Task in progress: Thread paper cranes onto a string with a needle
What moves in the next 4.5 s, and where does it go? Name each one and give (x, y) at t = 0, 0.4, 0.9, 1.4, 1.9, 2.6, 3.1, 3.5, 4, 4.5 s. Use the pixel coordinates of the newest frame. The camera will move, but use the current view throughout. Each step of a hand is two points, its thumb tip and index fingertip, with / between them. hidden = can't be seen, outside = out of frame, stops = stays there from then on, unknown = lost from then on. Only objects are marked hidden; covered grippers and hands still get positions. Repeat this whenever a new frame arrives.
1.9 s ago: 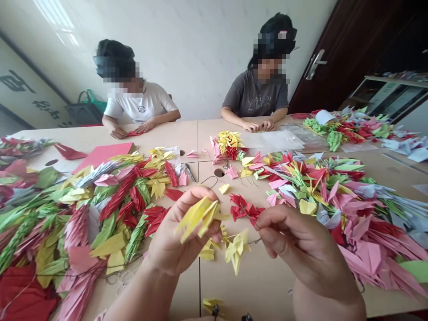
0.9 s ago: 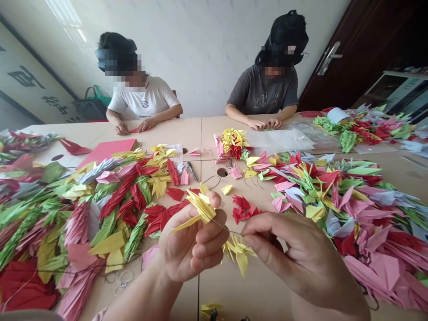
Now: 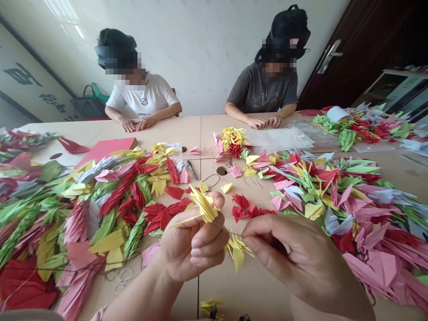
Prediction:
string of yellow paper cranes: (213, 219) (212, 221) (212, 221) (226, 233) (228, 228) (229, 223) (229, 224) (228, 223) (232, 229) (236, 227)
needle: (218, 225) (218, 227) (218, 229) hidden hidden hidden hidden hidden (224, 201) (235, 205)
left hand: (208, 213)/(212, 208) (209, 209)/(217, 209) (211, 211)/(218, 210) (222, 218)/(235, 214) (227, 219)/(228, 207) (230, 211)/(237, 215) (228, 212)/(231, 226) (229, 215)/(235, 224) (234, 215)/(225, 229) (235, 217)/(230, 229)
right hand: (248, 235)/(247, 250) (246, 240)/(249, 254) (248, 237)/(250, 253) (237, 225)/(238, 235) (235, 216)/(233, 218) (238, 224)/(250, 231) (238, 226)/(253, 238) (228, 237)/(244, 230) (239, 213)/(237, 209) (241, 203)/(240, 211)

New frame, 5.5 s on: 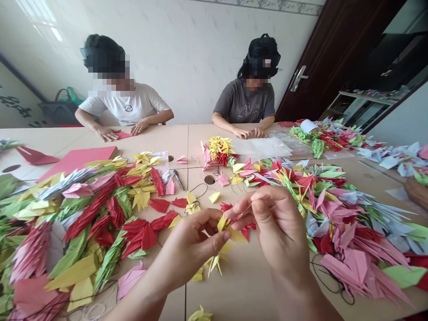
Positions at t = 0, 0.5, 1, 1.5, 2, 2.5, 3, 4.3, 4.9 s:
string of yellow paper cranes: (223, 235) (228, 241) (248, 239) (257, 261) (238, 269) (229, 262) (223, 258) (211, 252) (207, 253)
needle: (241, 214) (347, 222) (299, 271) hidden hidden hidden hidden hidden hidden
left hand: (234, 234)/(231, 230) (235, 231)/(233, 228) (253, 245)/(252, 240) (258, 260)/(257, 255) (209, 251)/(209, 235) (194, 263)/(199, 243) (177, 271)/(179, 251) (170, 265)/(179, 245) (165, 269)/(173, 244)
right hand: (254, 201)/(252, 203) (355, 220)/(350, 219) (291, 265)/(290, 267) (268, 267)/(260, 268) (279, 264)/(279, 269) (289, 257)/(288, 261) (283, 259)/(284, 262) (270, 232)/(271, 236) (275, 230)/(276, 234)

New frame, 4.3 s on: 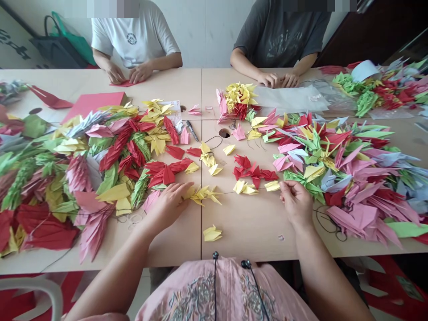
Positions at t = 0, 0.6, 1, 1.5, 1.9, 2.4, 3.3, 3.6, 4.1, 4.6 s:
string of yellow paper cranes: (221, 192) (217, 192) (217, 193) (218, 194) (221, 194) (236, 189) (199, 191) (206, 193) (205, 192) (237, 193)
left hand: (186, 197)/(193, 185) (181, 199)/(187, 183) (182, 199)/(189, 185) (196, 199)/(199, 194) (201, 199)/(206, 190) (213, 204)/(216, 195) (246, 204)/(252, 190) (259, 204)/(262, 187) (250, 191)/(251, 194) (234, 190)/(236, 193)
right hand: (280, 181)/(280, 186) (286, 181)/(285, 184) (284, 181)/(284, 184) (283, 181)/(283, 185) (282, 180)/(282, 185) (280, 180)/(279, 185) (275, 181)/(273, 179) (272, 184)/(269, 187) (274, 190)/(270, 192) (292, 195)/(290, 200)

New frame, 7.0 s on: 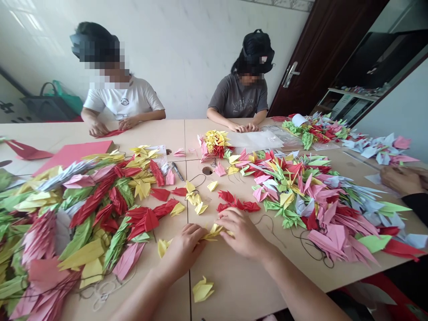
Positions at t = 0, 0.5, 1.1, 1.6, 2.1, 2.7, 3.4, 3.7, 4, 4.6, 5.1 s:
string of yellow paper cranes: (213, 233) (210, 235) (206, 236) (209, 235) (203, 238) (205, 235) (204, 238) (205, 237) (207, 236) (205, 236) (200, 235)
left hand: (202, 239)/(210, 239) (201, 240)/(208, 241) (199, 241)/(207, 235) (195, 246)/(209, 228) (192, 244)/(200, 241) (199, 242)/(203, 235) (200, 243)/(203, 233) (199, 243)/(204, 235) (199, 242)/(203, 233) (191, 242)/(198, 231) (189, 241)/(197, 223)
right hand: (225, 230)/(214, 225) (228, 230)/(221, 230) (213, 240)/(208, 238) (227, 230)/(219, 233) (209, 239)/(202, 235) (216, 234)/(209, 231) (215, 232)/(212, 235) (214, 230)/(211, 231) (223, 228)/(222, 233) (217, 227)/(213, 232) (209, 234)/(206, 237)

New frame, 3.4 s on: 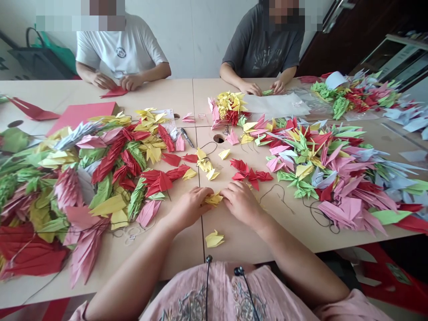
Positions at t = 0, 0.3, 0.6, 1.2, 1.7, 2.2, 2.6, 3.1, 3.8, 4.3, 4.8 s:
string of yellow paper cranes: (214, 200) (215, 199) (217, 199) (215, 199) (210, 197) (232, 193) (227, 197) (232, 196) (257, 192) (224, 186) (232, 176)
left hand: (210, 204)/(213, 196) (209, 204)/(213, 197) (209, 203)/(213, 196) (201, 202)/(208, 194) (200, 202)/(207, 187) (193, 196)/(205, 184) (189, 191)/(198, 181) (188, 190)/(196, 180) (248, 172)/(261, 167) (234, 165)/(238, 175) (227, 154)/(252, 148)
right hand: (224, 195)/(221, 198) (224, 194)/(220, 195) (233, 193)/(231, 197) (227, 192)/(222, 196) (218, 197)/(215, 199) (271, 192)/(259, 187) (260, 199)/(260, 200) (282, 202)/(281, 207) (258, 152)/(257, 162) (253, 133)/(254, 139) (272, 120)/(272, 126)

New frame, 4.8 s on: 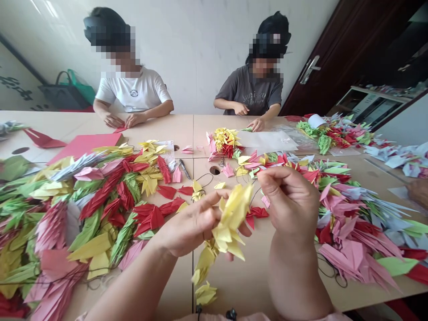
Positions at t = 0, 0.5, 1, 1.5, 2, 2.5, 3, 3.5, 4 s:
string of yellow paper cranes: (224, 230) (245, 210) (231, 217) (229, 218) (210, 232) (193, 227) (212, 219) (222, 233) (234, 218)
left hand: (218, 209)/(243, 199) (230, 226)/(239, 199) (238, 226)/(241, 212) (235, 225)/(235, 222) (215, 196)/(225, 210) (211, 192)/(218, 204) (231, 217)/(225, 225) (240, 232)/(229, 236) (203, 195)/(212, 178)
right hand: (259, 175)/(260, 180) (290, 167)/(288, 169) (242, 195)/(243, 198) (288, 179)/(288, 180) (291, 166)/(291, 169) (285, 166)/(300, 148) (233, 221)/(226, 227) (285, 206)/(281, 222) (248, 138)/(257, 155)

